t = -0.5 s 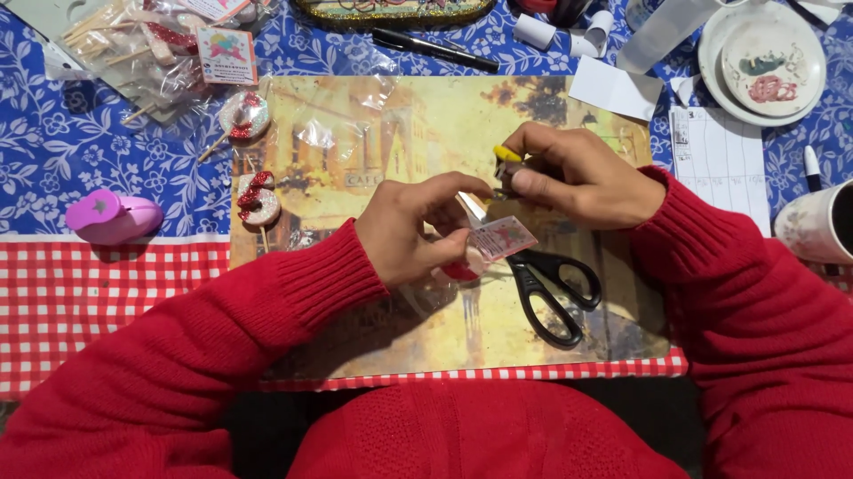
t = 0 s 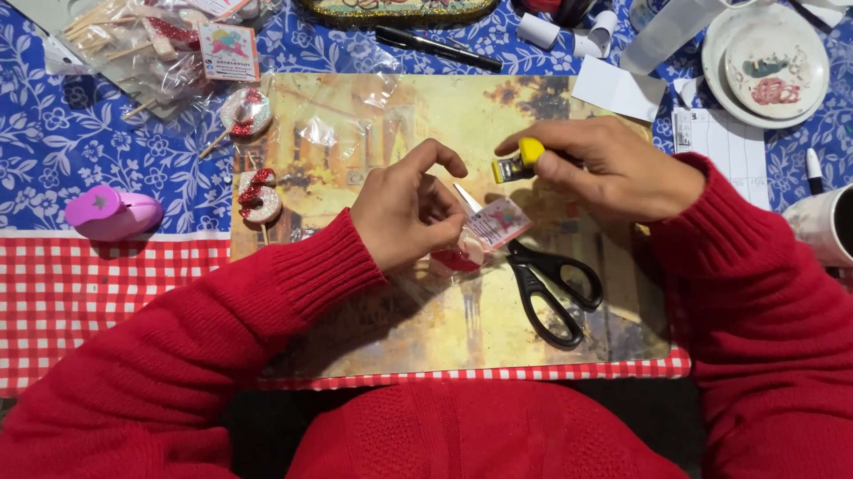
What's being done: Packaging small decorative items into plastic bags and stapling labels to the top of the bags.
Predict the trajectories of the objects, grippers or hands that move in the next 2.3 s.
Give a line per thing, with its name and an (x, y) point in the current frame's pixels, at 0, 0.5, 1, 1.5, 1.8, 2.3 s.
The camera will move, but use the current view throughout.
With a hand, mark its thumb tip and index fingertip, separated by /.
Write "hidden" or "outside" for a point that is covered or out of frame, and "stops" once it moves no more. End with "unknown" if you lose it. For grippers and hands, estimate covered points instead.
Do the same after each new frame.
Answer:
small yellow stapler: (522, 161) (544, 197) (513, 223) (502, 229) (498, 230) (488, 242)
clear bag with label and red-white decoration: (473, 243) (471, 245) (466, 254) (465, 257) (463, 262) (460, 254)
left hand: (460, 218)/(460, 176) (462, 220)/(459, 181) (470, 223)/(466, 188) (470, 228)/(471, 193) (471, 229)/(472, 196) (500, 272)/(458, 220)
right hand: (534, 161)/(510, 155) (532, 230)/(516, 182) (503, 262)/(490, 205) (494, 266)/(496, 218) (489, 267)/(496, 222) (498, 271)/(479, 226)

